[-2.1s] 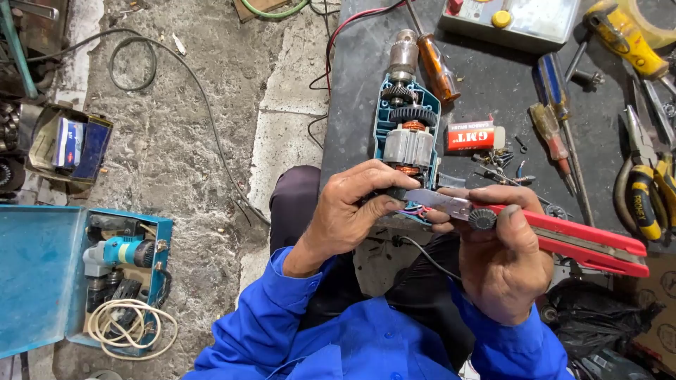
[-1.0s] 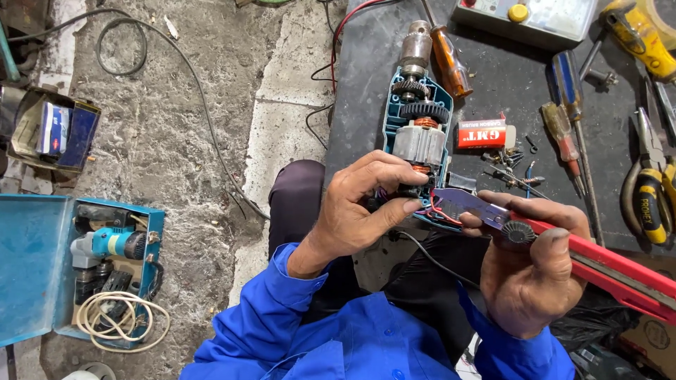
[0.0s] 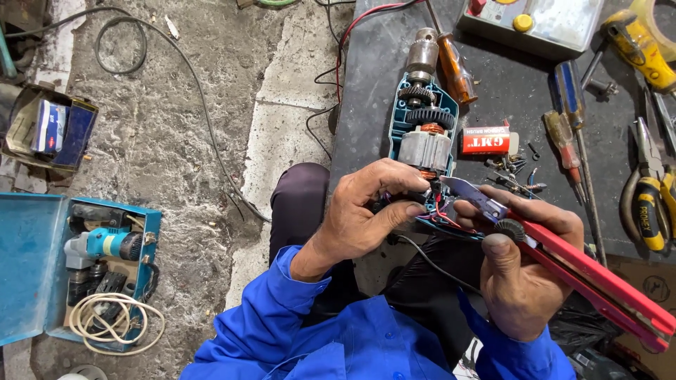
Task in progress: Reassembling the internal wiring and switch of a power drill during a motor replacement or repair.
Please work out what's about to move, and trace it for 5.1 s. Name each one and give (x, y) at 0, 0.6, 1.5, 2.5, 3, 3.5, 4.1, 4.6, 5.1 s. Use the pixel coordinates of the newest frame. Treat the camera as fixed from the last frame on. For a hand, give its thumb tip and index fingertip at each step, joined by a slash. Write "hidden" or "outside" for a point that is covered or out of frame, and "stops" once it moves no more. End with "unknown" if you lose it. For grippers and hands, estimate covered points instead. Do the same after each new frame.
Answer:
red utility knife: (555, 256) (547, 261) (561, 255) (580, 264) (587, 274) (559, 282) (542, 283) (550, 270) (557, 293)
left hand: (422, 208)/(422, 185) (421, 206)/(424, 183) (418, 203)/(423, 182) (416, 196)/(424, 179) (412, 196)/(425, 178) (417, 196)/(428, 178) (417, 198)/(423, 185) (418, 201)/(421, 183) (414, 192)/(423, 177)
right hand: (494, 235)/(522, 206) (485, 243)/(513, 212) (509, 246)/(503, 199) (555, 259)/(529, 204) (552, 260)/(531, 210) (511, 267)/(504, 218) (491, 257)/(485, 216) (505, 246)/(482, 211) (508, 270)/(502, 219)

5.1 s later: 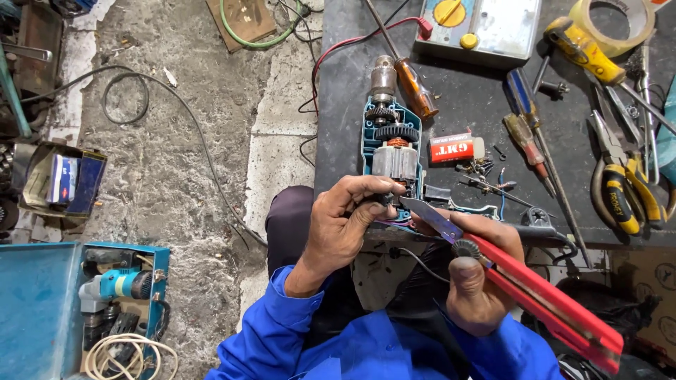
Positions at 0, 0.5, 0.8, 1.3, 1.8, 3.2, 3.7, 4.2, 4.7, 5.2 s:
red utility knife: (512, 280) (496, 283) (482, 287) (496, 261) (509, 261) (501, 276) (492, 288) (561, 280) (605, 133) (569, 128)
left hand: (382, 202)/(388, 188) (383, 202)/(390, 186) (381, 203)/(387, 187) (380, 202)/(387, 189) (388, 204)/(391, 191) (376, 207)/(392, 199) (379, 206)/(393, 199) (369, 200)/(385, 197) (377, 198)/(376, 180) (382, 199)/(375, 183)
right hand: (464, 262)/(461, 218) (439, 264)/(441, 220) (429, 268)/(431, 225) (456, 244)/(443, 213) (466, 242)/(451, 210) (450, 261)/(447, 222) (439, 267)/(443, 227) (525, 282)/(494, 235) (581, 156)/(620, 166) (572, 165)/(580, 150)

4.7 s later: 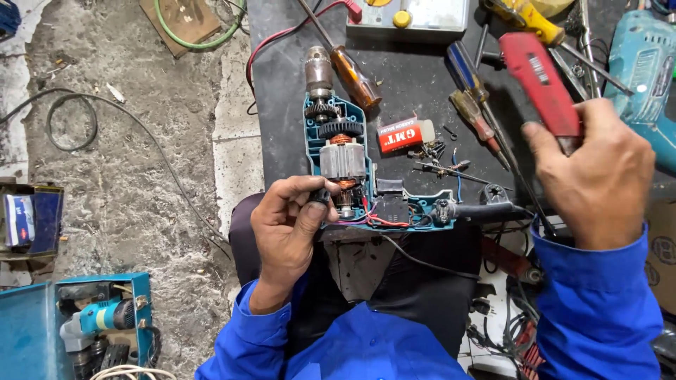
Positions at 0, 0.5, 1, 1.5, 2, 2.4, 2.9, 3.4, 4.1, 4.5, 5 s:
red utility knife: (547, 97) (515, 97) stops
small black brush holder: (319, 196) (324, 195) (326, 196) (296, 182) (295, 196) (286, 224) (308, 264) (358, 272) stops
carbon brush with spring and brass cap: (459, 167) (459, 167) (455, 161) (466, 154) (429, 185) (370, 222) (371, 237) (379, 264) (376, 264) (372, 265) (368, 266)
left hand: (319, 205)/(317, 184) (325, 205)/(316, 188) (329, 204)/(318, 188) (295, 192)/(289, 175) (291, 203)/(295, 186) (288, 234)/(273, 217) (304, 267)/(315, 251) (361, 281)/(361, 258) (361, 279)/(363, 259) (360, 275)/(362, 260) (357, 275)/(359, 260)
right hand: (527, 124)/(566, 129) (516, 137)/(522, 120) (467, 167)/(460, 159) (480, 161)/(477, 145) (436, 188)/(428, 174) (371, 226)/(372, 212) (371, 240)/(379, 229) (380, 263)/(386, 261) (377, 270)/(381, 265) (376, 270)/(375, 267) (372, 270)/(373, 267)

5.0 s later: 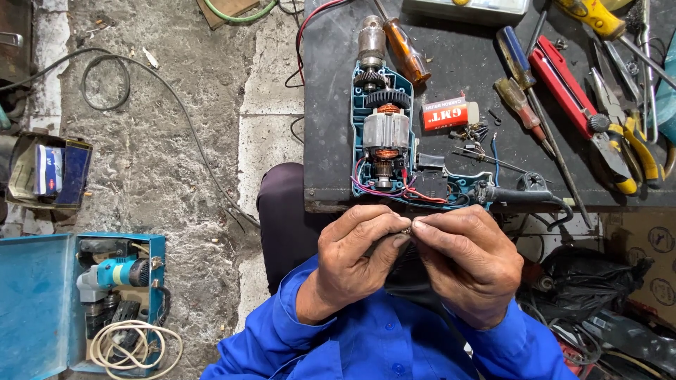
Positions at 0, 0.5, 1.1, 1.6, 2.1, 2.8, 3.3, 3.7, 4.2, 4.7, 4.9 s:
small black brush holder: (402, 232) (401, 232) (397, 229) (405, 233) (407, 231) (408, 236) (412, 240) (415, 238) (416, 236) (444, 229) (466, 229)
carbon brush with spring and brass cap: (408, 231) (406, 231) (415, 233) (415, 235) (417, 237) (422, 234) (425, 240) (427, 235) (427, 235) (454, 229) (475, 230)
left hand: (402, 233)/(404, 220) (401, 234)/(404, 221) (395, 237)/(401, 211) (406, 243)/(409, 217) (408, 243)/(405, 215) (411, 248)/(406, 223) (414, 249)/(411, 227) (415, 244)/(414, 226) (419, 241)/(418, 226) (441, 235)/(439, 213) (464, 237)/(458, 221)
right hand: (413, 234)/(416, 230) (410, 236)/(414, 229) (424, 239)/(431, 230) (418, 240)/(427, 234) (419, 241)/(423, 232) (428, 244)/(430, 230) (429, 249)/(433, 236) (437, 236)/(435, 228) (436, 232)/(431, 228) (461, 228)/(458, 222) (482, 230)/(480, 222)

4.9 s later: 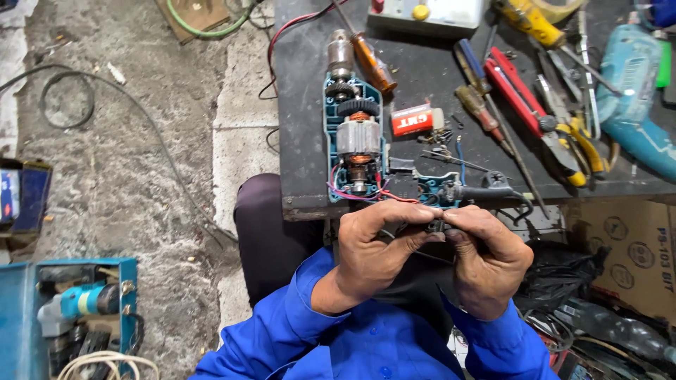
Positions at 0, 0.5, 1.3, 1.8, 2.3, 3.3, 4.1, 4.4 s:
small black brush holder: (435, 226) (482, 234) (523, 236) (515, 227) (520, 232) (580, 230) (569, 219) (570, 218)
carbon brush with spring and brass cap: (445, 227) (489, 236) (539, 239) (535, 236) (536, 237) (583, 231) (574, 222) (576, 220)
left hand: (434, 233)/(427, 218) (482, 241)/(476, 228) (516, 240)/(514, 218) (515, 230)/(514, 208) (516, 234)/(518, 213) (581, 243)/(572, 226) (576, 228)/(564, 215) (576, 226)/(565, 212)
right hand: (451, 226)/(448, 219) (485, 234)/(488, 228) (539, 230)/(543, 231) (533, 233)/(546, 234) (540, 232)/(544, 232) (599, 243)/(592, 222) (588, 228)/(576, 213) (584, 222)/(578, 205)

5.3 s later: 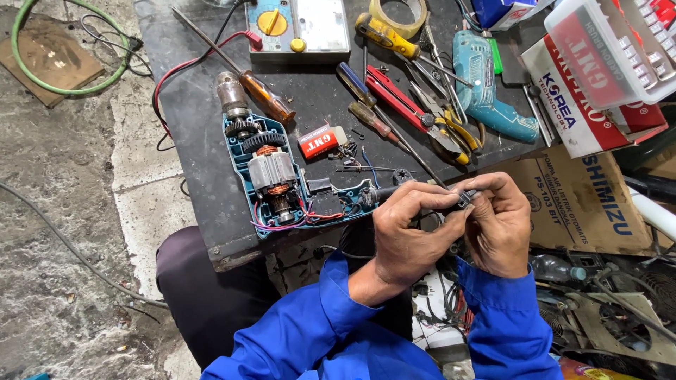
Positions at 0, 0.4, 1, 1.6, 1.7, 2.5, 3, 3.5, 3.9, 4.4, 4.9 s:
small black brush holder: (465, 199) (467, 200) (467, 201) (466, 200) (460, 198) (257, 234) (215, 196) (207, 202) (211, 203) (206, 195) hidden
carbon brush with spring and brass cap: (471, 195) (473, 196) (474, 197) (474, 196) (478, 191) (432, 166) (373, 138) (361, 121) (347, 139) (353, 138) (376, 195)
left hand: (468, 206)/(456, 196) (470, 208)/(458, 199) (469, 209)/(457, 198) (468, 207)/(456, 195) (467, 205)/(451, 191) (263, 241)/(242, 236) (218, 192)/(215, 187) (212, 199)/(218, 190) (218, 199)/(220, 190) (205, 188)/(218, 178) (334, 206)/(323, 189)
right hand: (474, 188)/(470, 188) (477, 189)/(473, 188) (482, 189)/(477, 187) (483, 187)/(479, 187) (493, 184)/(487, 183) (443, 171)/(439, 161) (374, 144)/(374, 133) (366, 125)/(349, 113) (355, 143)/(345, 132) (361, 139)/(359, 130) (375, 201)/(376, 196)

